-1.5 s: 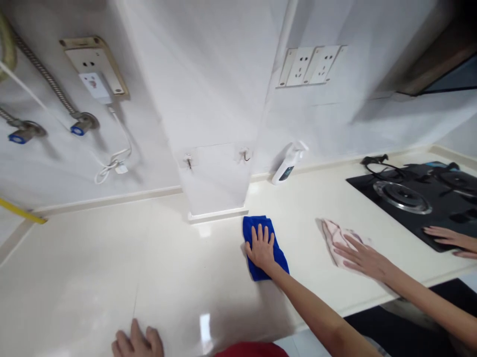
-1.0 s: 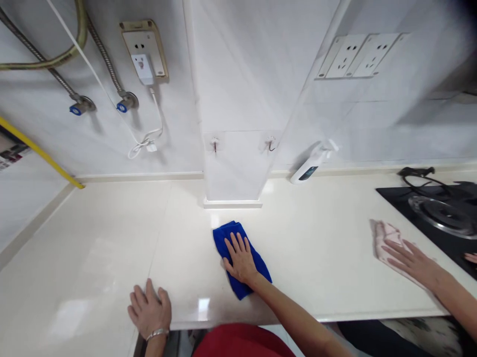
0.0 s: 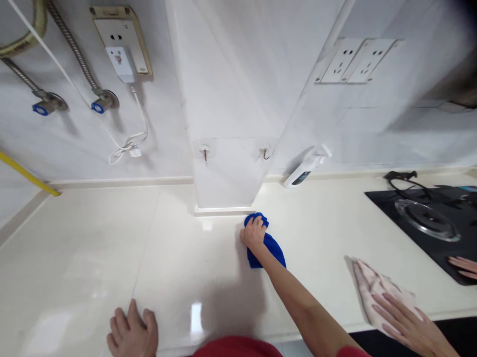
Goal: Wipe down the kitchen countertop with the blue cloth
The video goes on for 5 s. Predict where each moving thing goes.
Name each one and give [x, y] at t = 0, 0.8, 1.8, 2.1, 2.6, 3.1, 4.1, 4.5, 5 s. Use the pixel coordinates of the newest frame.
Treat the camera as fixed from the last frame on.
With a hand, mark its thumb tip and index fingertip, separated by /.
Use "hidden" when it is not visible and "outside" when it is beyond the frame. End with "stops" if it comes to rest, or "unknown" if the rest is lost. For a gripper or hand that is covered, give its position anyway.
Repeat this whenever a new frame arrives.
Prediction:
blue cloth: [263, 243] [266, 256] [217, 296] [176, 292] [167, 286] [133, 327] [141, 314] [199, 300] [167, 267]
left hand: [145, 309]/[131, 303] [144, 313]/[131, 305] [139, 320]/[133, 309] [123, 343]/[121, 321] [175, 287]/[173, 267] [146, 341]/[149, 312] [154, 335]/[160, 302] [207, 332]/[215, 296] [178, 275]/[180, 255]
right hand: [246, 229]/[254, 217] [254, 254]/[246, 241] [201, 295]/[205, 272] [159, 293]/[166, 269] [228, 289]/[226, 273] [242, 304]/[241, 282] [250, 309]/[250, 289] stops

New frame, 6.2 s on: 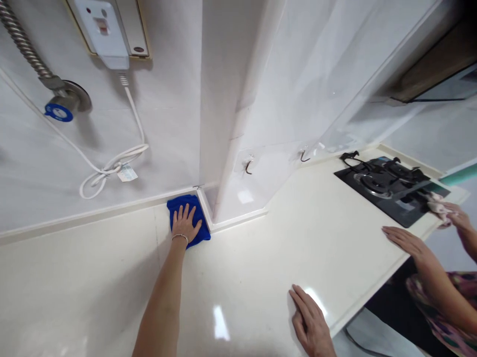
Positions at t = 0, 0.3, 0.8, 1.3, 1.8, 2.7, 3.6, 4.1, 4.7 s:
blue cloth: [188, 220] [188, 222] [209, 273] [238, 281] [260, 253] [261, 268] outside outside [183, 328]
left hand: [199, 220]/[194, 207] [200, 223]/[193, 210] [223, 275]/[213, 254] [251, 290]/[245, 262] [274, 263]/[269, 239] [273, 281]/[271, 256] outside/[141, 339] outside [200, 331]/[191, 304]
right hand: [297, 314]/[291, 293] [297, 312]/[292, 292] [298, 312]/[294, 291] [299, 311]/[294, 290] [303, 310]/[303, 291] [305, 311]/[299, 292] [303, 314]/[299, 297] stops

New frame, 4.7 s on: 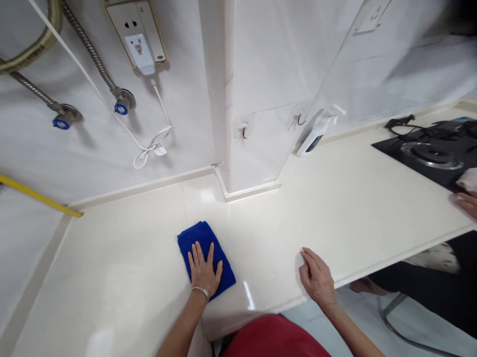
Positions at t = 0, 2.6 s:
blue cloth: [205, 260] [112, 281]
left hand: [217, 264]/[211, 246] [122, 268]/[109, 269]

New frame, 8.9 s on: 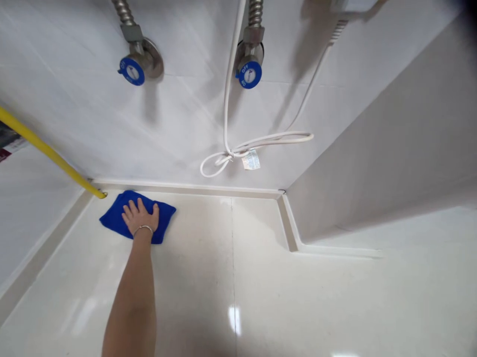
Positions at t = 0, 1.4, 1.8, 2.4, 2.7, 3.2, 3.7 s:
blue cloth: [138, 216] [216, 215] [259, 223] [270, 254] [282, 290] [320, 337] [329, 346]
left hand: [155, 205]/[138, 200] [232, 206]/[214, 196] [278, 224]/[270, 206] [286, 260]/[285, 235] [303, 294]/[295, 263] [334, 330]/[325, 298] [307, 318]/[304, 291]

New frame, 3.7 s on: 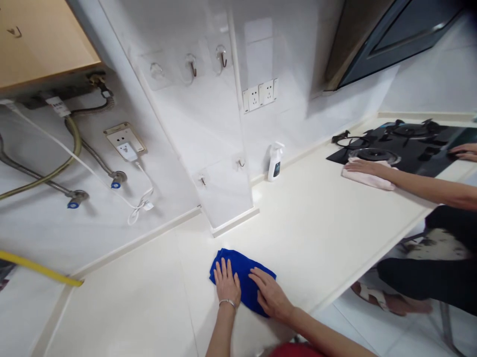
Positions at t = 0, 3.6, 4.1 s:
blue cloth: [243, 282] [268, 222] [311, 236]
right hand: [264, 293]/[250, 277] [263, 232]/[250, 228] [296, 237]/[285, 225]

